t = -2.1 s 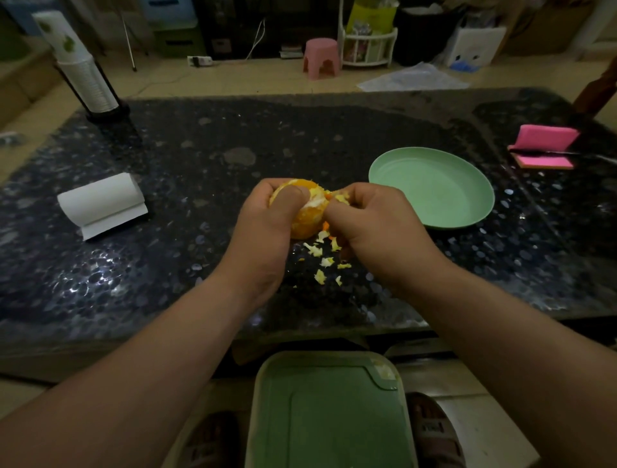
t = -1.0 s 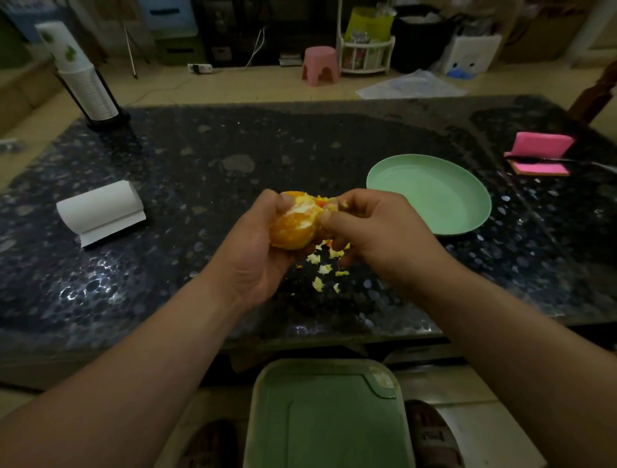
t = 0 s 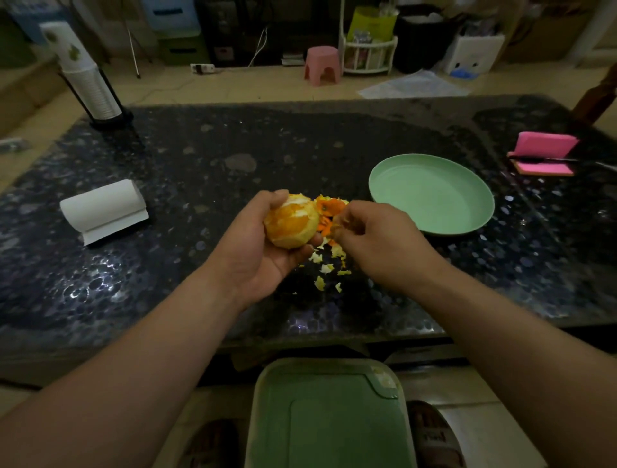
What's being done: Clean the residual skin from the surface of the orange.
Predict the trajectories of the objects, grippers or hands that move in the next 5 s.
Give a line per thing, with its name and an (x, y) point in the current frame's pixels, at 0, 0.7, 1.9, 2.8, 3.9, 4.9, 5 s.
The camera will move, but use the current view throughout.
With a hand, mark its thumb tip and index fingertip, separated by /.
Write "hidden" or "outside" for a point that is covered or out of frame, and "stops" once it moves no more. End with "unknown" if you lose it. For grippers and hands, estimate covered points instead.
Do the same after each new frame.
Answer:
peeled orange: (292, 221) (299, 222) (301, 224) (297, 216) (304, 230) (306, 214) (303, 213)
left hand: (288, 196)/(306, 205) (299, 198)/(314, 204) (302, 199)/(320, 204) (297, 196)/(313, 196) (317, 218)/(320, 212) (321, 235)/(315, 195) (321, 232)/(314, 195)
right hand: (337, 231)/(337, 231) (327, 223)/(328, 218) (328, 223)/(331, 225) (329, 222)/(327, 237) (330, 225)/(332, 233) (330, 231)/(339, 237) (334, 228)/(339, 235)

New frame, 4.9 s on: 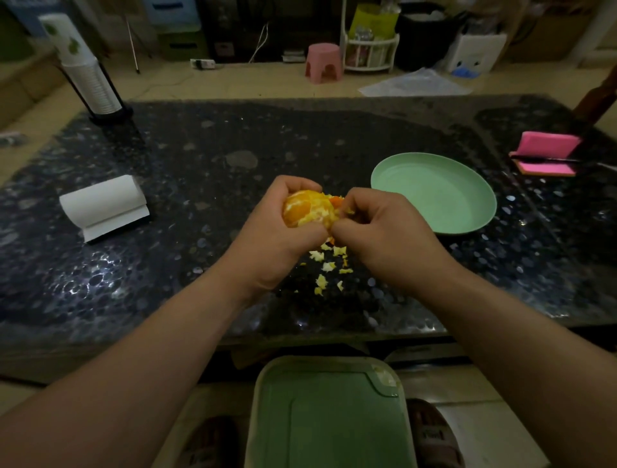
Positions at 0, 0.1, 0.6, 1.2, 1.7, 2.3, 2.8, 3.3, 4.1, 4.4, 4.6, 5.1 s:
peeled orange: (308, 212) (306, 211) (301, 209) (307, 211) (284, 212) (282, 220) (292, 201) (295, 207) (298, 208) (296, 206) (301, 214) (305, 214)
left hand: (323, 233)/(318, 193) (324, 230)/(316, 193) (314, 221)/(311, 188) (327, 230)/(315, 189) (291, 206)/(297, 199) (284, 204)/(299, 207) (314, 219)/(296, 175) (318, 227)/(294, 175) (314, 234)/(296, 177) (317, 226)/(294, 175) (321, 242)/(302, 180) (321, 242)/(304, 183)
right hand: (333, 230)/(342, 235) (337, 226)/(342, 234) (330, 220)/(333, 226) (333, 231)/(340, 236) (334, 234)/(342, 262) (329, 235)/(326, 229) (318, 214)/(325, 207) (318, 212)/(322, 214) (333, 222)/(334, 232) (321, 216)/(325, 224) (326, 222)/(332, 233) (334, 228)/(339, 235)

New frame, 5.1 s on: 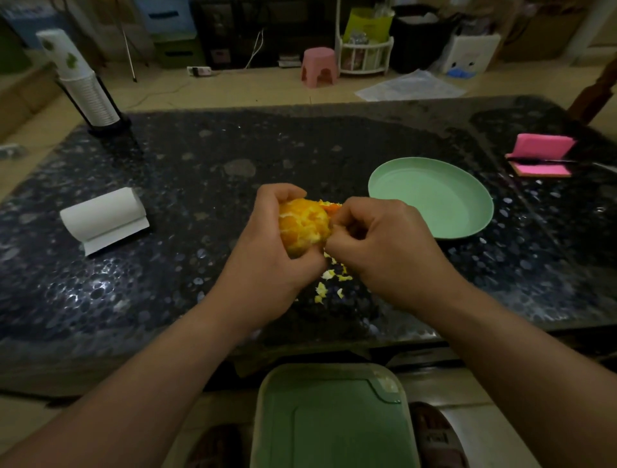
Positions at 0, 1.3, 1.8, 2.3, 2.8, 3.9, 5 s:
peeled orange: (304, 226) (296, 221) (286, 219) (298, 225) (293, 225) (267, 236) (286, 227)
left hand: (319, 253)/(301, 195) (314, 242)/(298, 197) (300, 232)/(293, 202) (318, 243)/(298, 199) (289, 211)/(308, 214) (264, 208)/(284, 224) (295, 206)/(314, 216)
right hand: (332, 239)/(338, 246) (320, 238)/(328, 239) (318, 232)/(321, 230) (322, 239)/(329, 245) (342, 219)/(327, 224) (323, 248)/(334, 264) (307, 236)/(314, 239)

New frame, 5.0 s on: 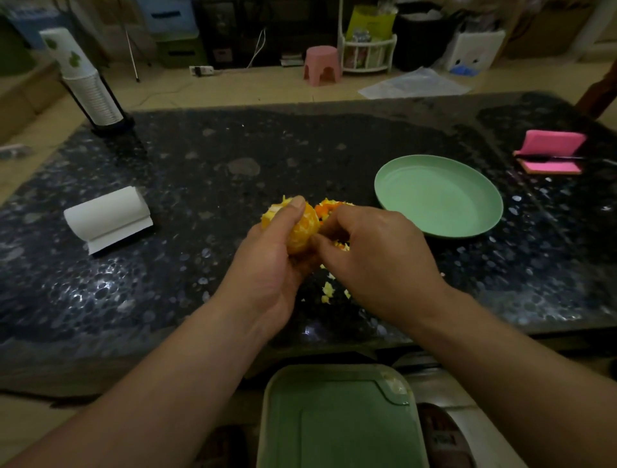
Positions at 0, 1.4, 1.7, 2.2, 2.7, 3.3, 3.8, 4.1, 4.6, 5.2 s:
peeled orange: (293, 226) (299, 228) (300, 229) (297, 228) (301, 230) (297, 228) (297, 232) (278, 233) (280, 229) (309, 201)
left hand: (303, 205)/(322, 215) (306, 207)/(324, 215) (299, 203)/(323, 218) (299, 203)/(325, 213) (297, 205)/(319, 217) (303, 204)/(317, 214) (294, 207)/(312, 220) (276, 205)/(292, 220) (276, 191)/(306, 223) (318, 189)/(331, 191)
right hand: (315, 234)/(322, 238) (327, 234)/(336, 241) (341, 219)/(341, 227) (323, 232)/(326, 231) (337, 225)/(342, 232) (326, 235)/(333, 240) (350, 220)/(349, 230) (353, 241)/(372, 261) (343, 234)/(336, 226) (339, 212)/(342, 200)

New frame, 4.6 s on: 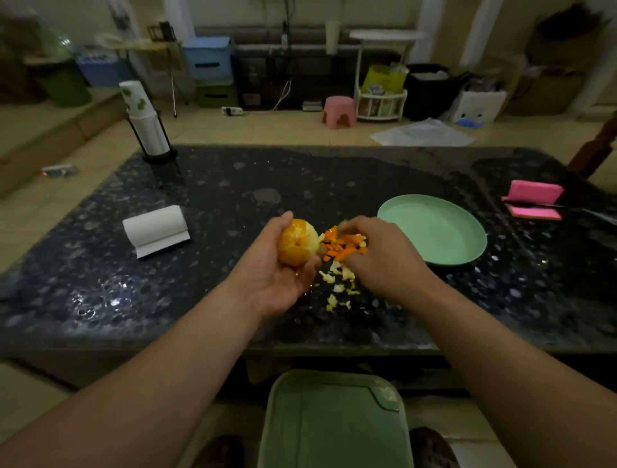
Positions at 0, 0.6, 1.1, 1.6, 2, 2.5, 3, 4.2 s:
peeled orange: (298, 242) (322, 221) (318, 212) (320, 217) (317, 216) (322, 219) (316, 218) (321, 228)
left hand: (297, 213)/(318, 240) (330, 212)/(339, 216) (329, 227)/(326, 203) (331, 231)/(329, 211) (331, 232)/(324, 207) (336, 238)/(327, 207) (315, 217)/(329, 216) (335, 243)/(327, 220)
right hand: (346, 251)/(342, 245) (344, 230)/(347, 222) (343, 219)/(344, 216) (351, 218)/(350, 221) (343, 225)/(342, 223) (348, 226)/(352, 232) (344, 218)/(343, 220) (346, 237)/(349, 244)

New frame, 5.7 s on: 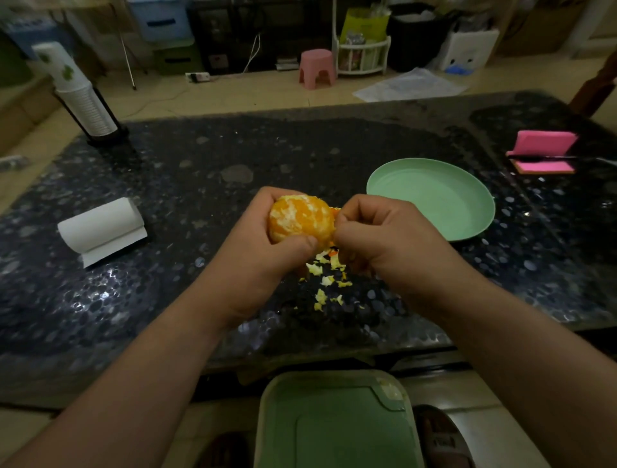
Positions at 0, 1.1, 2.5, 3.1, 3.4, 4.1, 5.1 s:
peeled orange: (301, 223) (303, 226) (296, 216) (297, 219) (290, 217) (285, 216) (285, 212)
left hand: (315, 245)/(310, 210) (315, 252)/(310, 200) (315, 237)/(305, 203) (315, 240)/(306, 210) (289, 215)/(315, 214) (277, 210)/(293, 204) (290, 213)/(289, 192)
right hand: (334, 241)/(338, 244) (326, 251)/(327, 267) (327, 239)/(326, 259) (330, 243)/(347, 250) (338, 233)/(328, 235) (300, 221)/(314, 229) (317, 233)/(315, 242)

